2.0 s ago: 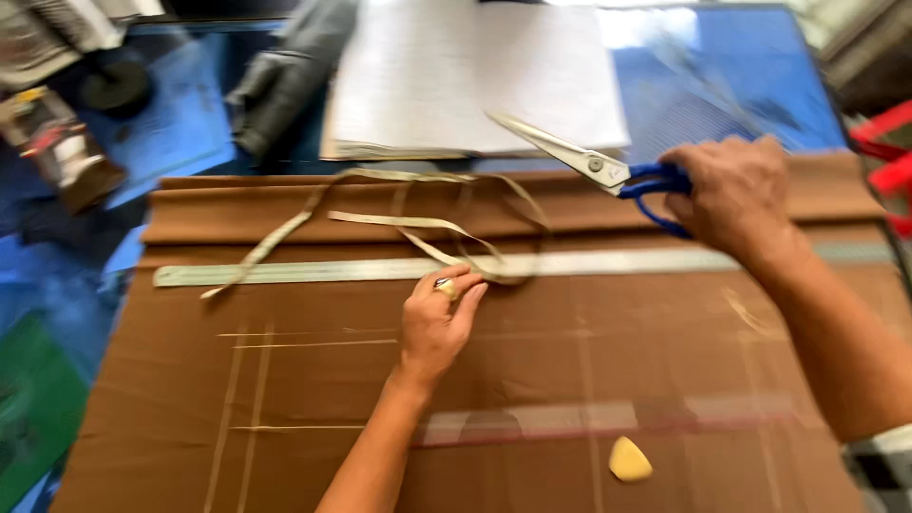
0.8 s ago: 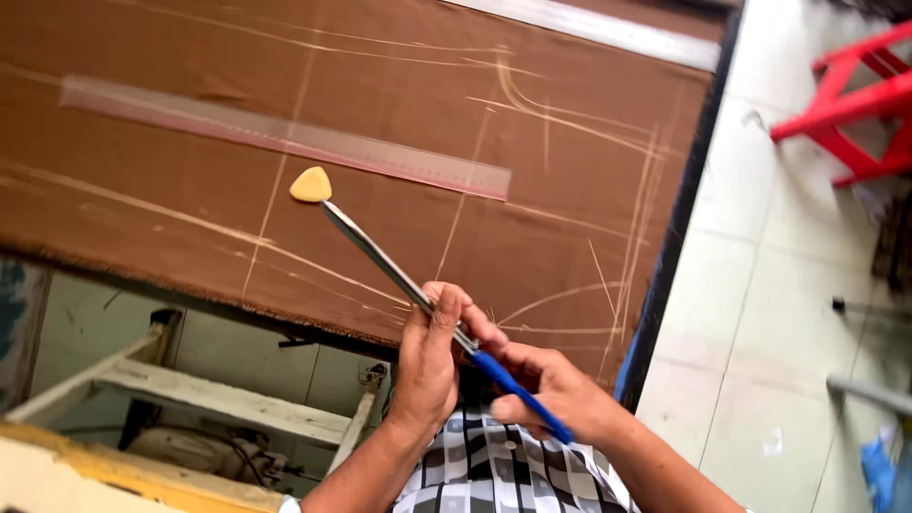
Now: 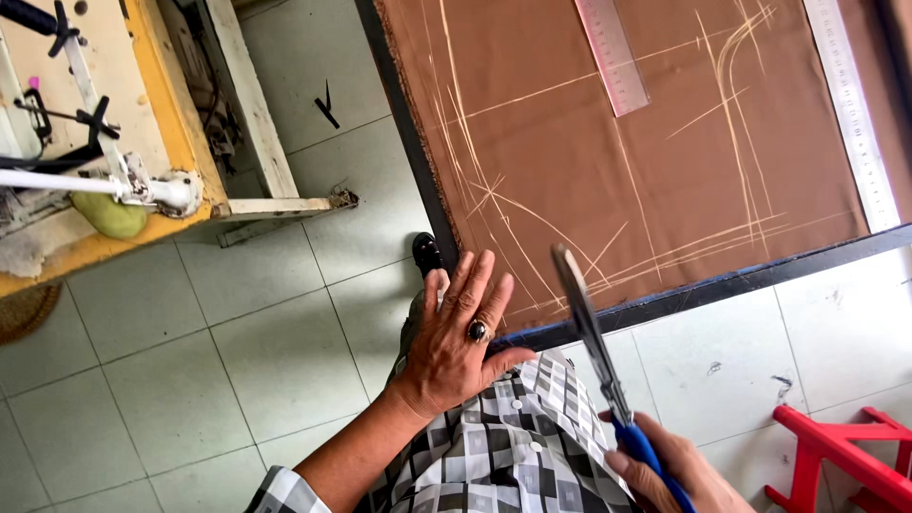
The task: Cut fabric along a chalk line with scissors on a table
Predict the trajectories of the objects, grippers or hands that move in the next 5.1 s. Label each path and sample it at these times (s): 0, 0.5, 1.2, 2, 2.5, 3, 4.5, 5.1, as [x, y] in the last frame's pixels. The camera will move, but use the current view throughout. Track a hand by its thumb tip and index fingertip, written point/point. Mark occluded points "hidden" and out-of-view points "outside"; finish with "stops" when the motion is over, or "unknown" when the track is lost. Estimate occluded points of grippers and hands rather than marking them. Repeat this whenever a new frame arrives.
blue-handled tailor scissors: [611, 392] [641, 446] [605, 402] [620, 407] [600, 390] [591, 382] [536, 315] [509, 284]
left hand: [537, 362]/[505, 273] [518, 310]/[512, 313] [504, 302]/[507, 317] [518, 314]/[505, 310] [502, 312]/[495, 318] [506, 307]/[492, 306] [504, 306]/[473, 243] [467, 275]/[459, 256]
right hand: [606, 443]/[592, 428] [641, 501]/[641, 455] [611, 461]/[612, 444] [648, 470]/[637, 458] [607, 458]/[604, 432] [593, 442]/[592, 429] [531, 373]/[533, 365] [492, 334]/[497, 320]

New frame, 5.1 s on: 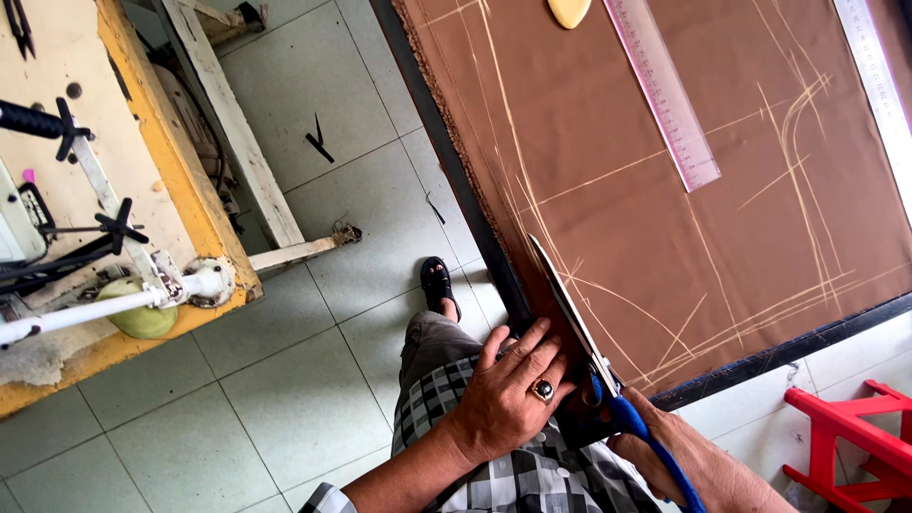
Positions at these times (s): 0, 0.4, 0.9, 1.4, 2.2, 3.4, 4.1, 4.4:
blue-handled tailor scissors: [601, 370] [588, 359] [569, 345] [557, 319] [546, 313] [533, 305] [526, 255] [515, 188]
left hand: [573, 378]/[563, 360] [556, 382]/[553, 362] [527, 385]/[528, 371] [512, 391]/[507, 376] [481, 153]/[449, 3] [477, 157]/[442, 11] stops
right hand: [601, 431]/[589, 404] [587, 420]/[579, 389] [562, 407]/[562, 410] [554, 381]/[554, 387] [547, 373]/[546, 360] [523, 347]/[538, 346] [514, 294]/[532, 281] [505, 222]/[500, 235]

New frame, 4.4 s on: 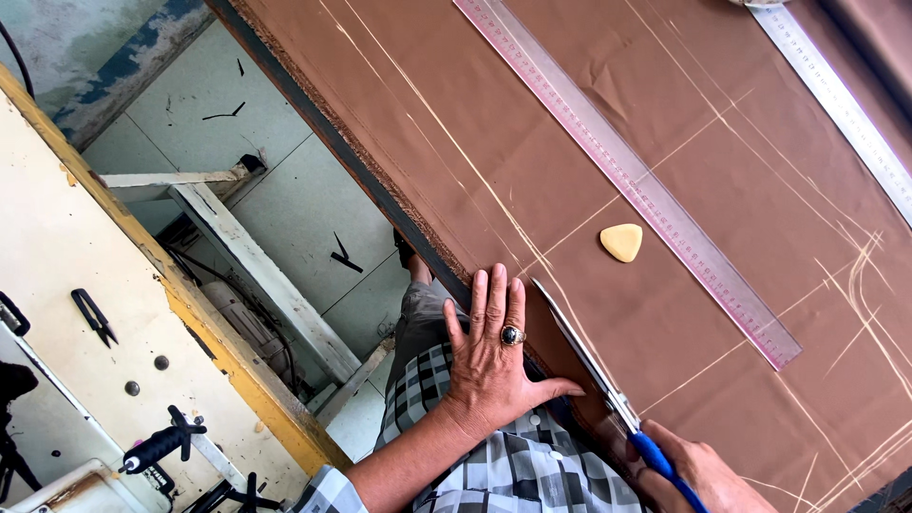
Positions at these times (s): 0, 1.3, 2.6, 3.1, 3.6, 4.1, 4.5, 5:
blue-handled tailor scissors: [618, 406] [585, 337] [538, 271] [513, 242] [488, 210] [468, 173] [448, 144] [439, 137]
left hand: [583, 393]/[516, 279] [520, 303]/[440, 189] [517, 304]/[439, 191] [483, 245]/[410, 149] [433, 182]/[348, 71] [431, 182]/[347, 70] [428, 180]/[350, 75] [337, 48]/outside
right hand: [627, 459]/[619, 459] [595, 385]/[595, 388] [548, 320]/[552, 329] [537, 294]/[528, 301] [491, 259]/[489, 261] [474, 230]/[478, 238] [446, 199]/[454, 219] [446, 176]/[450, 188]

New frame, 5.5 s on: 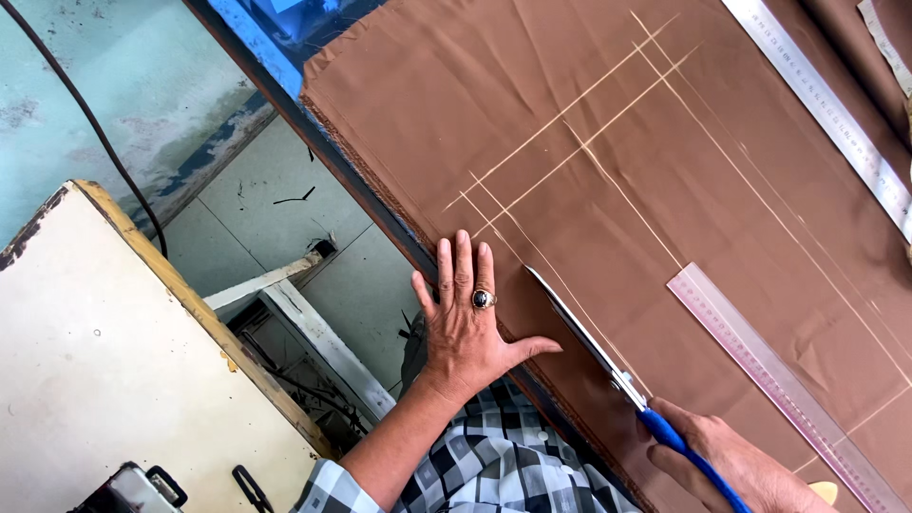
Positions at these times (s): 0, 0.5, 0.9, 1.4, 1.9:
blue-handled tailor scissors: [627, 388] [603, 355] [585, 331] [571, 306] [569, 298]
right hand: [639, 437]/[631, 436] [614, 410]/[613, 408] [599, 394]/[594, 381] [586, 369]/[595, 373] [585, 347]/[591, 352]

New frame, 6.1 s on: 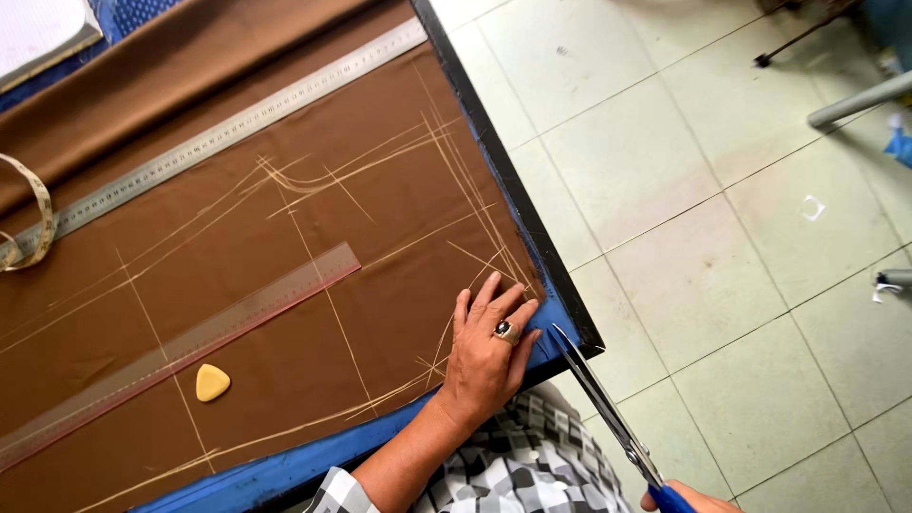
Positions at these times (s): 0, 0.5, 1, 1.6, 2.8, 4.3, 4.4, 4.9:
blue-handled tailor scissors: hidden [612, 407] [598, 385] [606, 397] [552, 329] [504, 264] [498, 255] [485, 226]
left hand: [534, 332]/[532, 305] [520, 309]/[522, 306] [519, 308]/[534, 308] [520, 308]/[532, 313] [516, 317]/[520, 314] [481, 327]/[481, 319] [478, 329]/[479, 319] [464, 334]/[466, 324]

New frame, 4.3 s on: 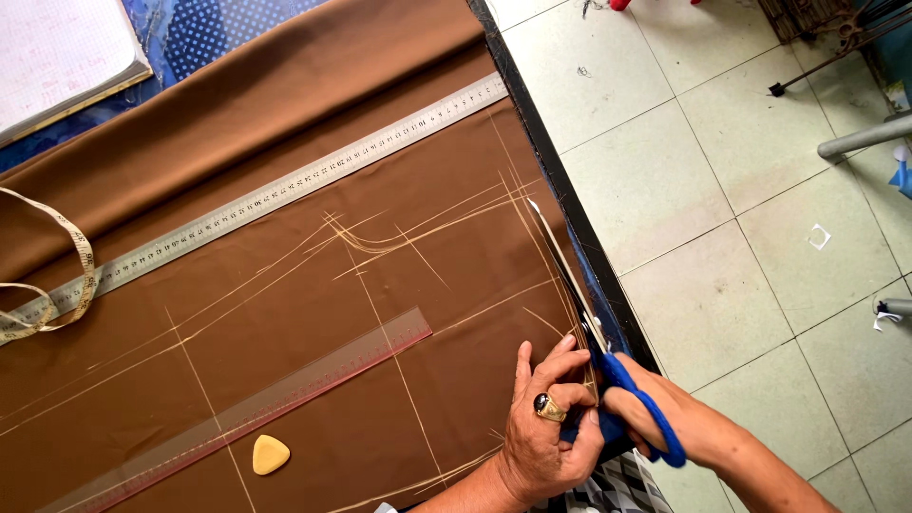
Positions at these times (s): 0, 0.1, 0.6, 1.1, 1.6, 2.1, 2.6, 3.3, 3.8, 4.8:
blue-handled tailor scissors: [593, 331] [588, 322] [575, 291] [574, 286] [578, 275] [636, 151] [613, 149] [580, 167] [568, 167] [517, 198]
left hand: [588, 411]/[590, 403] [586, 413]/[589, 404] [574, 420]/[578, 410] [553, 413]/[558, 404] [567, 371]/[561, 356] [564, 261]/[514, 216] [567, 262]/[515, 215] [567, 260]/[518, 215] [572, 259]/[520, 212] [529, 266]/[499, 231]
right hand: [612, 401]/[613, 405] [604, 389]/[608, 394] [599, 365]/[599, 367] [591, 354]/[598, 357] [606, 339]/[615, 336] [725, 144]/[690, 168] [687, 126]/[659, 131] [649, 158]/[622, 156] [637, 156]/[608, 148] [566, 208]/[553, 198]

